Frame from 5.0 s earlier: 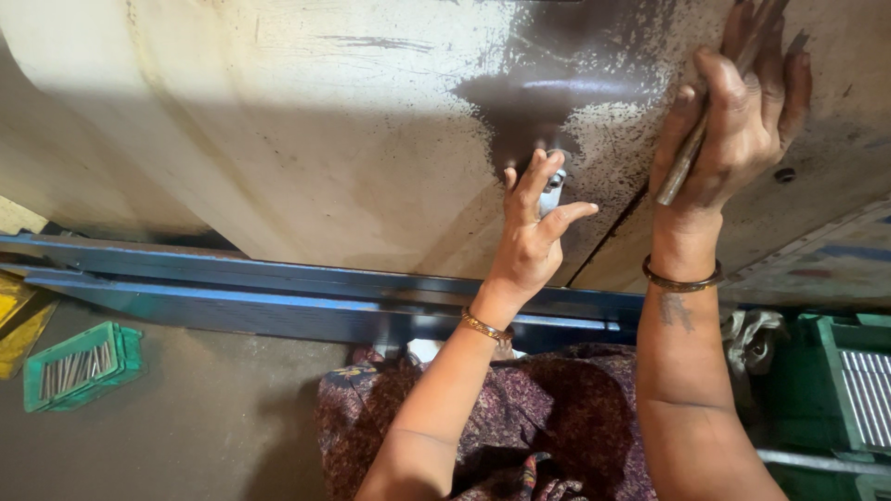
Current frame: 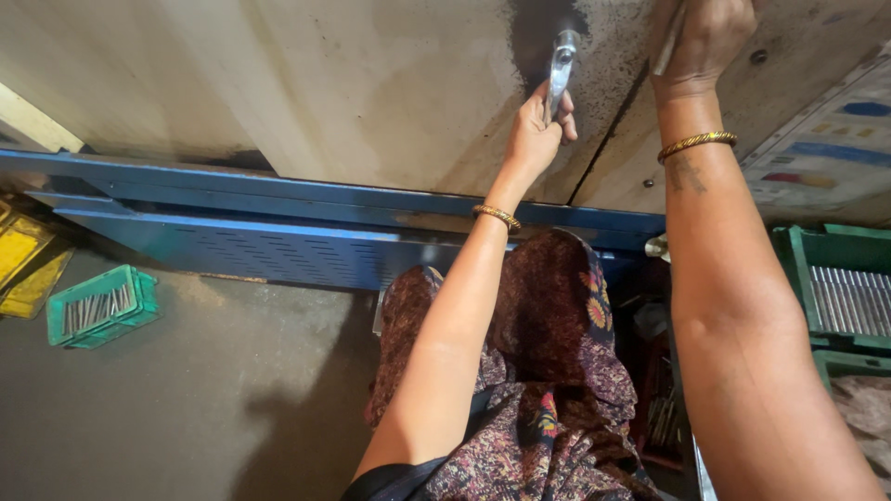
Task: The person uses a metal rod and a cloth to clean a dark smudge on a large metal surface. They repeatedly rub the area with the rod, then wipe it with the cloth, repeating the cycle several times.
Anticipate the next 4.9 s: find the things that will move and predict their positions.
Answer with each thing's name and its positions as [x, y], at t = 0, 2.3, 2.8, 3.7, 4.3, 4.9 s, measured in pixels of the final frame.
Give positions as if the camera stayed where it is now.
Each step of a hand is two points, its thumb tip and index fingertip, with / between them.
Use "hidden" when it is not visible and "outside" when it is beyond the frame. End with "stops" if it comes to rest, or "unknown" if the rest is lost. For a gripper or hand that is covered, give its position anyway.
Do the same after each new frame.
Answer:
worn cream sliding machine door: [404, 77] [392, 72] [396, 32] outside outside [199, 3]
dull unfinished metal rod: hidden [678, 22] outside [688, 12] [619, 30] [530, 51]
left hand: [558, 127]/[570, 100] [544, 108]/[543, 51] [562, 49]/outside [584, 41]/outside [441, 51]/outside [299, 58]/outside

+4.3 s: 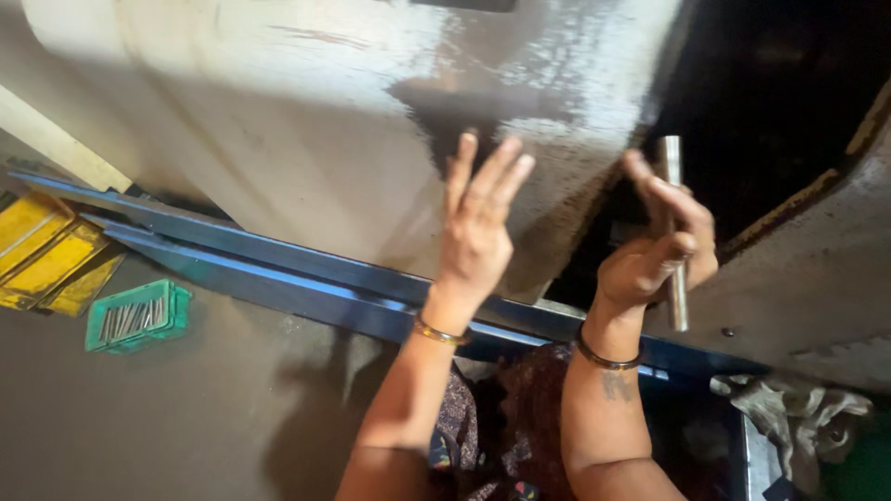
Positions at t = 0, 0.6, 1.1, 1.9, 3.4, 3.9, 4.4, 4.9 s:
worn cream sliding machine door: [355, 132] [259, 144] [251, 145] [260, 153] [260, 163] [265, 155] stops
dull unfinished metal rod: [674, 232] [589, 191] [552, 74] [568, 48] [523, 37] stops
shiny machined metal rod: hidden [501, 59] [501, 59] [517, 93] [466, 102] [479, 96] stops
left hand: [483, 195]/[528, 158] [347, 182]/[364, 142] [328, 177]/[345, 140] [330, 179]/[345, 144] stops
right hand: [695, 242]/[657, 177] [590, 139]/[571, 127] [539, 56]/[528, 50] [616, 35]/[569, 43] [482, 71]/[551, 42] stops

